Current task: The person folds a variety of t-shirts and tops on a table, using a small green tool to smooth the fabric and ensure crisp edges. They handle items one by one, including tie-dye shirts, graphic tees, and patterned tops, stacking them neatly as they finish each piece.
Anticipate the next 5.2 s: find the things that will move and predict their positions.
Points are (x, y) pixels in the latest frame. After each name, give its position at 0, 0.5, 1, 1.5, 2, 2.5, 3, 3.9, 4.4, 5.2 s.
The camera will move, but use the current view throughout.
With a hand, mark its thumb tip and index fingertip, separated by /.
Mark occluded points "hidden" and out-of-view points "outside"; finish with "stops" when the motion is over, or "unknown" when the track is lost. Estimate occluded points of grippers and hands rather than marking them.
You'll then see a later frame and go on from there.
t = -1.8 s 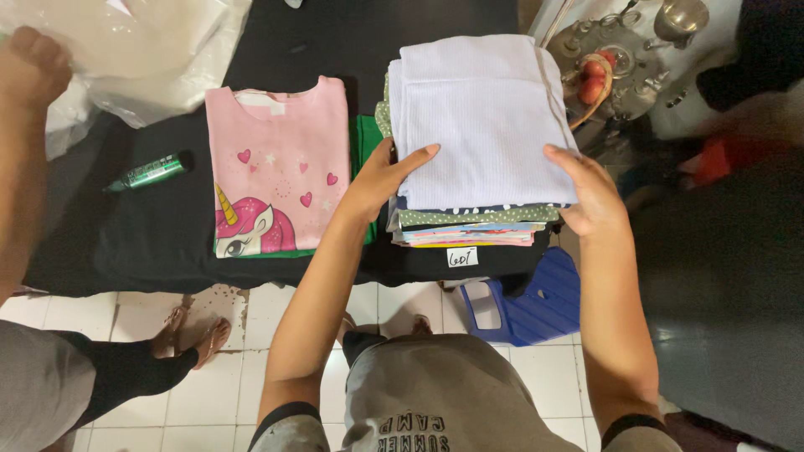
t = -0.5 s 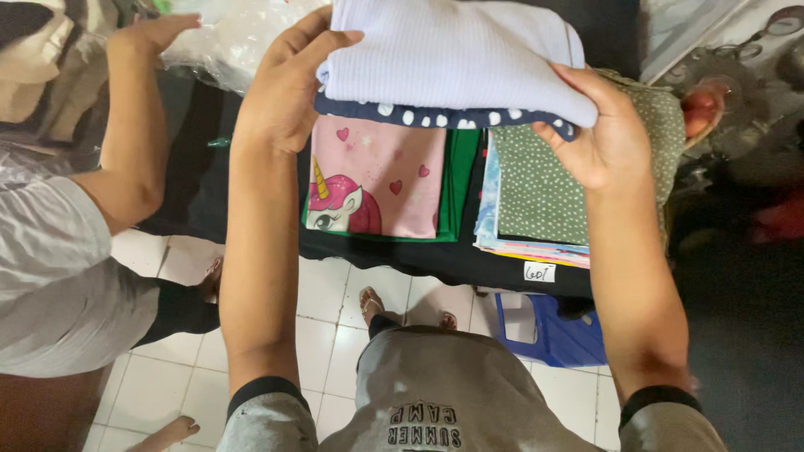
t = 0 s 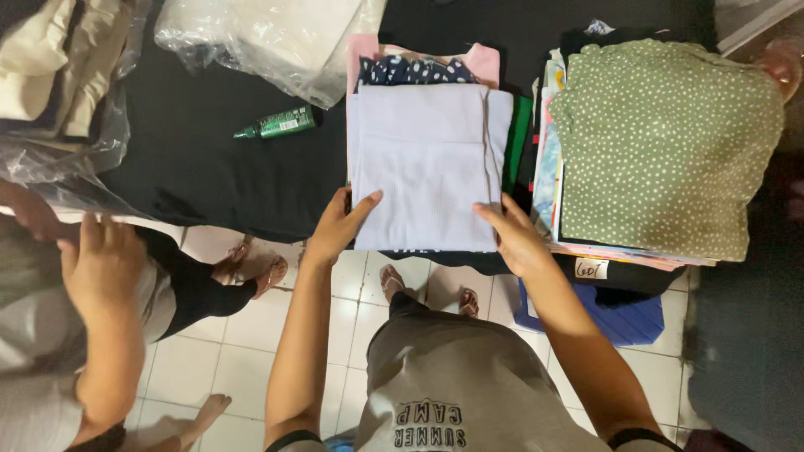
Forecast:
folded white ribbed top with navy dotted garment: (427, 161) (455, 20) (430, 137) (423, 149) (497, 172) stops
folded green dotted top: (663, 151) (663, 151) (663, 151) (663, 151) (663, 151) (663, 154) (642, 152) (543, 92) (466, 134) (456, 155)
folded pink unicorn t-shirt: (477, 63) (477, 63) (477, 63) (477, 63) (477, 63) (477, 63) (477, 63) (477, 63) (477, 63) (460, 166)
left hand: (380, 196)/(370, 188) outside (380, 187)/(366, 168) (367, 197)/(339, 167) (542, 238)/(544, 223) (543, 223)/(540, 223) (576, 191)/(559, 187) (418, 85)/(429, 57) (387, 189)/(383, 176) (374, 215)/(373, 230)
right hand: (478, 210)/(486, 193) (558, 1)/outside (478, 195)/(486, 176) (464, 204)/(482, 181) (692, 257)/(718, 229) (692, 256)/(727, 224) (760, 223)/(725, 214) (668, 126)/(666, 86) (534, 207)/(546, 190) (513, 224)/(511, 232)

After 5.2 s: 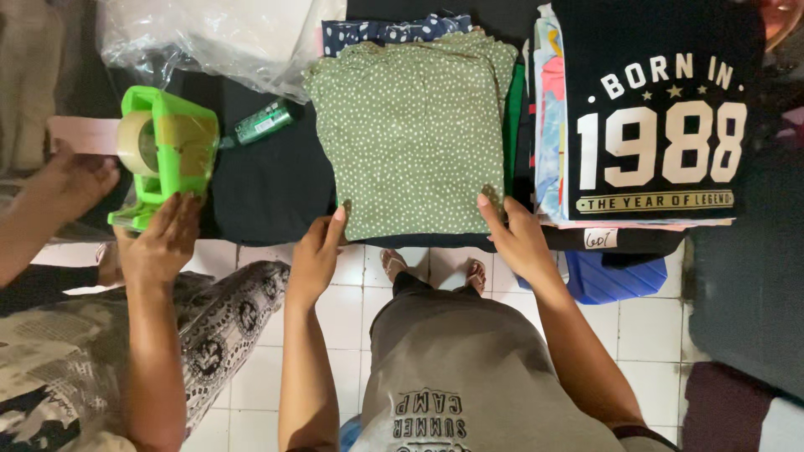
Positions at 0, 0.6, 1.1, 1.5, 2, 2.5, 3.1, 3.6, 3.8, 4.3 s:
folded white ribbed top with navy dotted garment: (396, 29) (405, 216) (459, 70) (639, 99) outside (602, 113) hidden hidden hidden hidden
folded green dotted top: (412, 138) (403, 130) outside outside outside outside (596, 69) (602, 84) (620, 79) (620, 79)
folded pink unicorn t-shirt: (417, 234) (423, 229) (515, 87) (712, 109) outside (648, 118) (557, 188) outside stops
left hand: (338, 212)/(343, 226) (346, 170)/(344, 161) outside outside outside (552, 8)/outside (506, 116)/(505, 94) (512, 137)/(473, 104) (593, 107)/(548, 47) (667, 72)/outside
right hand: (483, 201)/(486, 208) (468, 154)/(464, 143) outside outside outside outside/(788, 13) (686, 119)/(684, 93) (699, 134)/(727, 96) (752, 88)/outside (676, 59)/outside

